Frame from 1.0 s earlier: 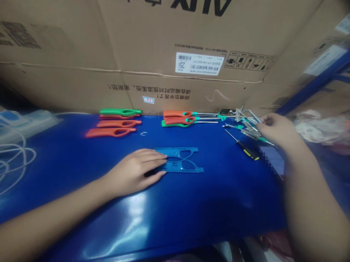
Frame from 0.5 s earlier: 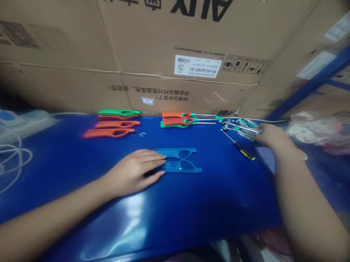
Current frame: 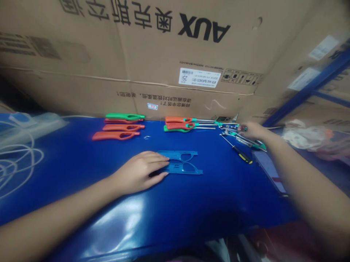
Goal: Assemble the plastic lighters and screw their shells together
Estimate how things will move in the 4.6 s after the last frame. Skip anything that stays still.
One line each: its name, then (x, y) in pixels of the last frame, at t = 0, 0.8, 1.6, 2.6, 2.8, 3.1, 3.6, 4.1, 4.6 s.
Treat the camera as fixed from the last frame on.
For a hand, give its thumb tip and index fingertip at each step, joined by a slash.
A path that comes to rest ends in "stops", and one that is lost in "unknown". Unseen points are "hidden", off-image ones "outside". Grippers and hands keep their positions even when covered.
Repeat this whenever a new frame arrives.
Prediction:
metal lighter nozzle with white wires: (234, 126) (201, 136) (189, 156) (194, 159) (194, 163) (194, 166) (195, 168) stops
left hand: (167, 174)/(172, 166) (165, 175)/(169, 167) (167, 164)/(169, 156) (178, 161)/(178, 158) (177, 162)/(176, 158) (175, 166)/(180, 162) (175, 168)/(182, 163) stops
right hand: (236, 126)/(237, 122) (209, 139)/(206, 142) (199, 157)/(195, 160) (205, 159)/(200, 163) (204, 165)/(199, 166) (204, 169)/(201, 168) (202, 169)/(202, 169) (199, 167)/(199, 170) (199, 166)/(200, 171)

